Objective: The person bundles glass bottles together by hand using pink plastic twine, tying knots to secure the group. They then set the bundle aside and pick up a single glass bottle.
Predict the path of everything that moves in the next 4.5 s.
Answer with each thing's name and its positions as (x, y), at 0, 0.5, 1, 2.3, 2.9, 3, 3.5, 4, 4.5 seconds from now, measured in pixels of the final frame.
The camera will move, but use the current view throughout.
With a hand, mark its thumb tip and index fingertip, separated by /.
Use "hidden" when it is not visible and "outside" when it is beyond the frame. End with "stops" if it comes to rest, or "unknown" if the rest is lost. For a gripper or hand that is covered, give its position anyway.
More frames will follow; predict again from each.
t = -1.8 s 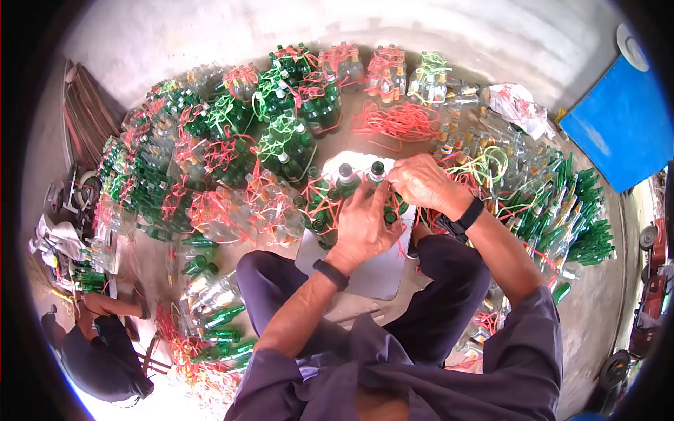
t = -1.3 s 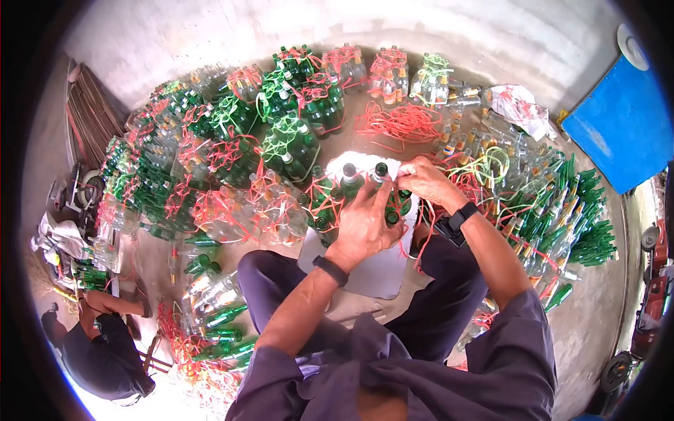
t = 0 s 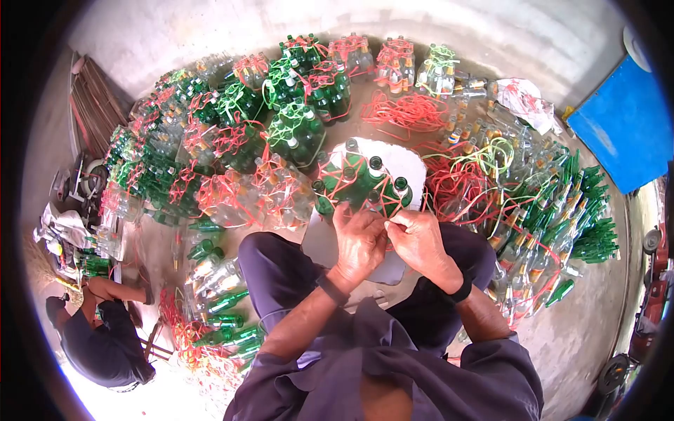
pink plastic twine: (383, 208) (386, 212) (384, 209) (361, 213) (361, 223) (359, 225) (353, 226) (354, 217) (351, 216)
left hand: (384, 231)/(388, 222) (385, 225)/(387, 224) (385, 225)/(389, 222) (349, 229)/(352, 228) (346, 229)/(350, 224) (346, 229)/(349, 226) (341, 229)/(344, 227) (345, 225)/(342, 221) (347, 228)/(345, 226)
right hand: (391, 222)/(397, 226) (418, 216)/(414, 197) (392, 197)/(393, 179) (373, 224)/(387, 218) (385, 242)/(383, 238) (375, 251)/(374, 241) (377, 257)/(378, 250) (372, 222)/(376, 221) (365, 215)/(368, 211)

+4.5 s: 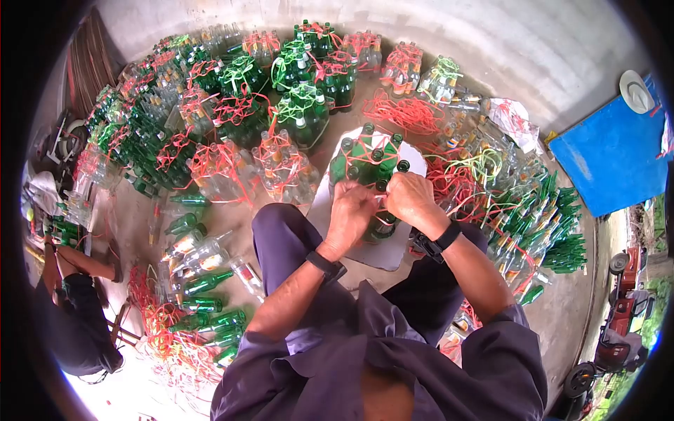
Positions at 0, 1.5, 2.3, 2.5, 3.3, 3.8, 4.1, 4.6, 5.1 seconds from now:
right hand: (391, 196)/(393, 192) (392, 200)/(384, 202) (387, 210)/(388, 217) (388, 207)/(389, 204) (379, 204)/(383, 206) (380, 206)/(384, 208) (377, 228)/(381, 226) (375, 237)/(376, 240) (378, 238)/(377, 239)

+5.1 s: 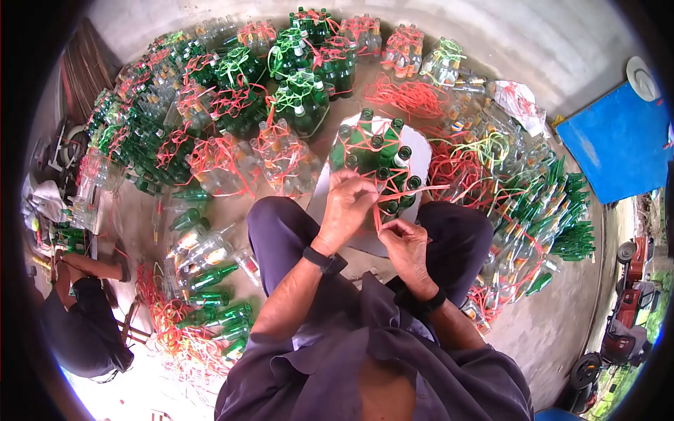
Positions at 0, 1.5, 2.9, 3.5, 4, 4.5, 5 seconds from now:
right hand: (379, 229)/(379, 230) (393, 217)/(391, 216) (365, 226)/(372, 200) (370, 234)/(360, 247) (373, 235)/(366, 247) (358, 257)/(361, 261) (356, 261)/(351, 259)

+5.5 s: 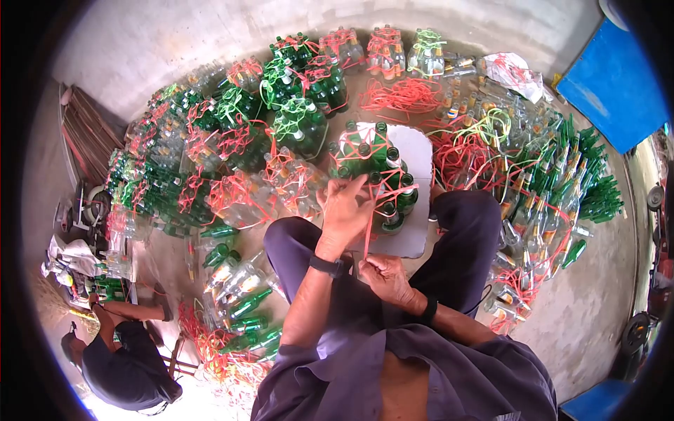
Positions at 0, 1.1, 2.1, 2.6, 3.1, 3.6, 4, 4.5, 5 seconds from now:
left hand: (372, 205)/(366, 179) (370, 197)/(365, 179) (355, 201)/(354, 192) (355, 191)/(356, 183) (356, 184)/(361, 187) (359, 175)/(365, 177) (363, 167)/(367, 168) (361, 164)/(364, 166) (352, 161)/(357, 159)
right hand: (361, 264)/(365, 271) (367, 263)/(370, 272) (375, 257)/(372, 271) (402, 235)/(396, 229) (384, 236)/(379, 245) (380, 229)/(376, 243) (368, 243)/(372, 244) (364, 253)/(369, 249) (374, 257)/(376, 254)

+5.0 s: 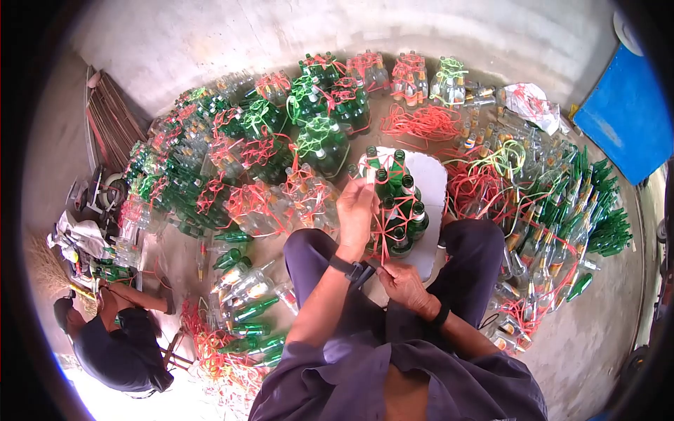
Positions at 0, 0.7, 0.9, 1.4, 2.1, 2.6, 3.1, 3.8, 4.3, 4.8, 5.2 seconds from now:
left hand: (370, 184)/(374, 182) (281, 203)/(282, 190) (281, 239)/(286, 232) (336, 287)/(337, 279) (374, 216)/(376, 189) (378, 192)/(381, 164) (387, 213)/(392, 186) (382, 214)/(386, 204) (386, 214)/(387, 202) stops
right hand: (381, 276)/(384, 273) (405, 270)/(406, 253) (415, 270)/(419, 250) (468, 249)/(471, 231) (479, 236)/(482, 219) (478, 234)/(481, 219) (477, 233)/(481, 219) (473, 230)/(476, 218) (461, 231)/(463, 215) (429, 213)/(413, 228) (427, 216)/(405, 223)

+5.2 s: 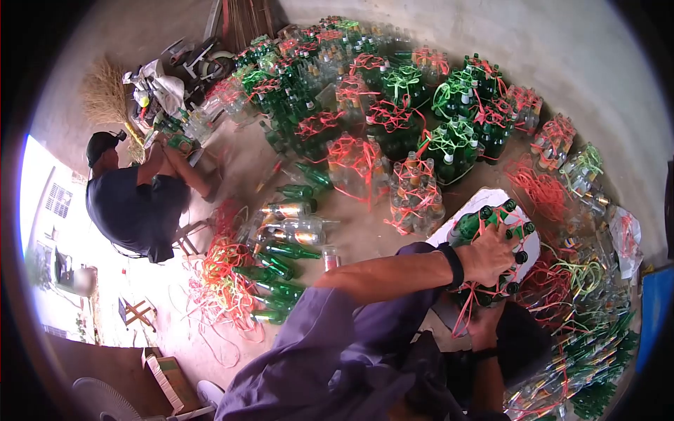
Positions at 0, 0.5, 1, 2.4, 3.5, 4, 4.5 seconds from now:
bundle of green glass bottles: (487, 254) (481, 242) (460, 178) (343, 241) (363, 237) stops
pink plastic twine: (480, 275) (474, 266) (453, 208) (336, 244) (362, 237) (361, 240) (362, 244)
left hand: (488, 273)/(495, 261) (491, 261)/(500, 246) (461, 212)/(472, 193) (343, 249)/(342, 240) (371, 239)/(367, 229) (372, 238)/(368, 224) (371, 247)/(368, 233)
right hand: (505, 289)/(484, 280) (495, 280)/(482, 271) (517, 233)/(490, 215) (380, 246)/(360, 249) (357, 247)/(354, 249) (358, 261)/(353, 257) (408, 276)/(383, 267)

